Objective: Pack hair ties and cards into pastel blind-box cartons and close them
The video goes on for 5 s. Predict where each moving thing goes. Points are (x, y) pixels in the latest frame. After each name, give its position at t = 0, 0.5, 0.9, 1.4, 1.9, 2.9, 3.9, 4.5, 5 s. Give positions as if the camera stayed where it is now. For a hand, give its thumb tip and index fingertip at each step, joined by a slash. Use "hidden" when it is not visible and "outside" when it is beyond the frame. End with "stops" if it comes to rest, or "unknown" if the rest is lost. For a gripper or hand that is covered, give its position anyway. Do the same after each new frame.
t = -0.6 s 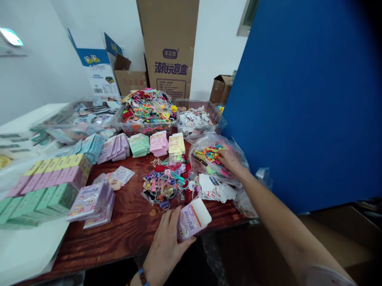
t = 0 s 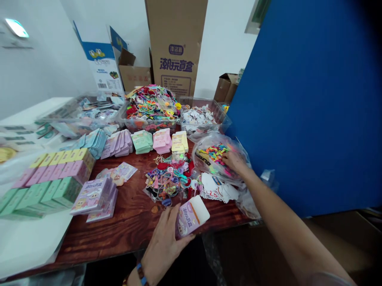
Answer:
lilac blind-box carton: (192, 217) (189, 209) (183, 208) (157, 221) (146, 222) (146, 233) (149, 229) stops
orange hair tie: hidden (224, 153) (187, 202) hidden hidden hidden hidden hidden hidden
left hand: (186, 232)/(179, 205) (188, 225)/(180, 201) (184, 224)/(174, 202) (160, 235)/(147, 217) (150, 236)/(136, 218) (151, 245)/(139, 222) (151, 242)/(139, 221) stops
right hand: (224, 159)/(225, 162) (221, 154)/(222, 157) (185, 198)/(181, 200) (179, 185)/(179, 187) (174, 186)/(176, 189) (147, 239)/(150, 251) (178, 206)/(177, 197) (182, 180)/(181, 181) (181, 185)/(181, 188)

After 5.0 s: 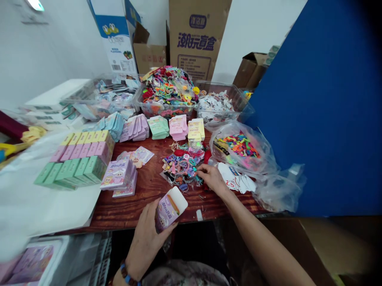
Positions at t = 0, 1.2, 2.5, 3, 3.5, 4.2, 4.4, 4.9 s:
lilac blind-box carton: (170, 208) (175, 208) (173, 225) (173, 224) (163, 229) (114, 171) stops
left hand: (172, 219)/(161, 200) (172, 209)/(168, 193) (170, 222)/(161, 205) (168, 218)/(166, 199) (161, 222)/(162, 208) (100, 189)/(92, 177) (95, 190)/(88, 180) (99, 193)/(92, 183)
right hand: (198, 172)/(197, 175) (183, 201)/(177, 199) (173, 205)/(166, 205) (181, 207)/(170, 198) (169, 212)/(164, 213) (126, 140)/(128, 139) (125, 138)/(124, 135) (142, 132)/(141, 132)

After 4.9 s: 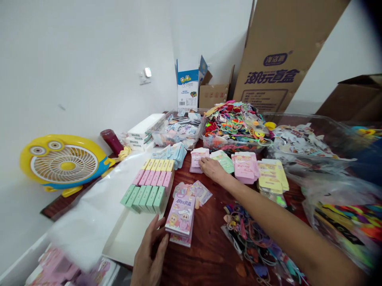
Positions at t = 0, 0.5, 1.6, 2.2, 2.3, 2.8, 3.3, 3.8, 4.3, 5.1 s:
lilac blind-box carton: (199, 157) hidden outside outside outside outside outside outside outside (216, 271)
lilac printed card: (201, 192) (201, 192) (201, 192) (201, 192) (201, 192) (201, 192) (201, 192) (201, 192) (201, 192) (209, 187)
left hand: (163, 235)/(157, 216) (161, 243)/(158, 225) outside outside outside outside outside outside outside/(199, 258) outside/(204, 258)

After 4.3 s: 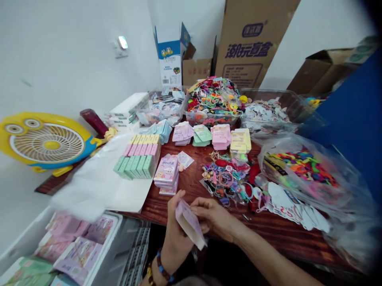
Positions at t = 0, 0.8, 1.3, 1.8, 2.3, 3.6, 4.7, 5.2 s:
lilac blind-box carton: (190, 224) (193, 203) (217, 212) (232, 218) (232, 218) (260, 223) (250, 218) (248, 214)
lilac printed card: (184, 160) (189, 151) (227, 205) hidden hidden hidden hidden hidden
white die-cut picture card: hidden hidden hidden (280, 196) (279, 197) (282, 224) hidden hidden
neon yellow and orange hair tie: hidden hidden hidden hidden hidden hidden (317, 167) (304, 188)
left hand: (203, 226)/(179, 193) (197, 218)/(184, 198) (212, 225)/(207, 199) (228, 231)/(221, 206) (230, 232)/(223, 205) (249, 236)/(248, 207) (245, 232)/(239, 204) (244, 228)/(238, 204)
right hand: (190, 203)/(193, 207) (197, 154)/(200, 153) (228, 195)/(222, 192) (292, 205)/(290, 201) (279, 195)/(279, 200) (285, 214)/(288, 225) (315, 165)/(315, 170) (308, 189)/(303, 190)

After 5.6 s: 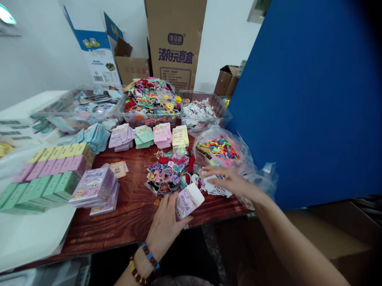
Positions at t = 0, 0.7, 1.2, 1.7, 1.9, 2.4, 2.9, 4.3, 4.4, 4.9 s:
lilac blind-box carton: (189, 201) (181, 205) (181, 207) (181, 204) (183, 204) (163, 208) (176, 207) (171, 205) (173, 203) (168, 199)
small white and yellow card: hidden hidden hidden hidden hidden (197, 176) (194, 179) (173, 199) (174, 197) hidden
pastel purple and teal hair tie: hidden hidden hidden hidden hidden hidden hidden (190, 182) (187, 182) (175, 189)
left hand: (187, 215)/(180, 194) (180, 218)/(174, 198) (181, 221)/(174, 199) (181, 217)/(174, 196) (181, 217)/(174, 197) (168, 220)/(156, 203) (176, 221)/(167, 202) (172, 220)/(163, 199) (174, 219)/(164, 199) (172, 214)/(160, 195)
right hand: (209, 178)/(204, 177) (229, 155)/(229, 158) (232, 156)/(229, 158) (227, 156)/(226, 158) (205, 182)/(204, 185) (197, 177)/(196, 176) (196, 175)/(201, 179) (190, 174)/(195, 178) (189, 177)/(193, 180) (180, 194)/(177, 195)

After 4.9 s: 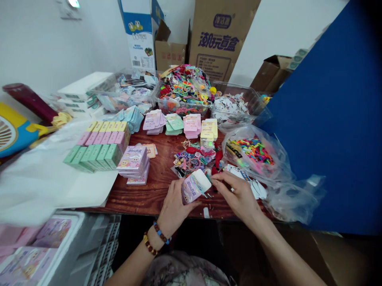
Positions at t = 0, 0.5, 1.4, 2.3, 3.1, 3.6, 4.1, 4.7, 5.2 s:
lilac blind-box carton: (195, 186) (196, 187) (193, 187) (193, 185) (192, 201) (191, 205) (191, 214) (191, 214) (190, 217)
left hand: (198, 200)/(188, 180) (201, 200)/(189, 181) (198, 199)/(188, 180) (200, 197)/(186, 179) (188, 199)/(186, 183) (188, 203)/(185, 189) (189, 209)/(188, 195) (188, 209)/(183, 197) (188, 211)/(182, 192)
right hand: (213, 183)/(209, 184) (202, 192)/(200, 189) unknown

